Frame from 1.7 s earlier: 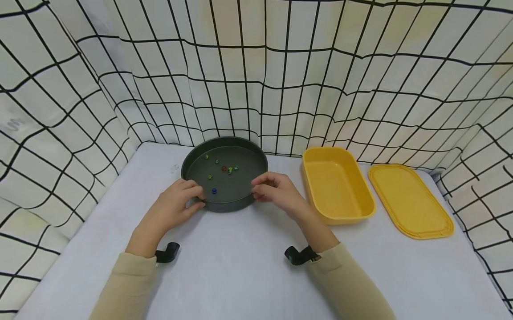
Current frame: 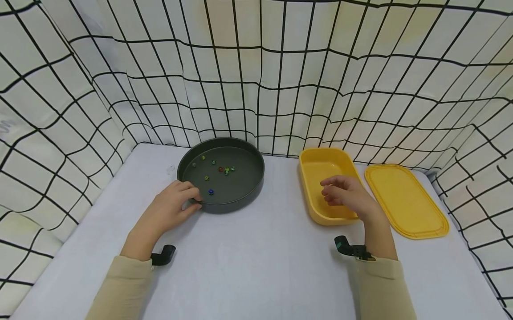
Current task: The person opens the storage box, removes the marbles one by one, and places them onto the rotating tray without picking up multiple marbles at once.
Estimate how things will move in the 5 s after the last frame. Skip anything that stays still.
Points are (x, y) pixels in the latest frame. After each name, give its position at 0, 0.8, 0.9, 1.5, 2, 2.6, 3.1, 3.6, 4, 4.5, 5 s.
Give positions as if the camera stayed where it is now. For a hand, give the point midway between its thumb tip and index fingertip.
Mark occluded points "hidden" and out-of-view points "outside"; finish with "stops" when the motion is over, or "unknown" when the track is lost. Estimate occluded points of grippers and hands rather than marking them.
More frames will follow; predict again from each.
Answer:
small glass marble: hidden hidden hidden hidden hidden (317, 194) (307, 189) (279, 182) (265, 181) (250, 180) (238, 182)
right hand: (312, 187) (307, 207) (307, 208) (312, 214) (310, 211) (306, 192) (297, 185) (270, 177) (255, 177) (240, 176) (229, 178)

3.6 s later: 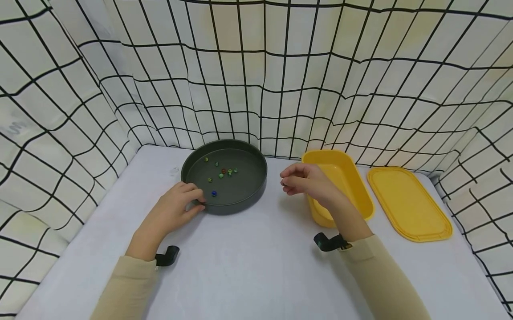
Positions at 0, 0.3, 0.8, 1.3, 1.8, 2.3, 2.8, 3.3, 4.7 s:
small glass marble: (282, 183) (268, 183) (253, 182) (241, 183) (236, 184) (231, 186) (230, 188) (230, 189) hidden
right hand: (273, 179) (259, 178) (243, 178) (233, 179) (227, 183) (221, 184) (221, 187) (220, 187) (264, 196)

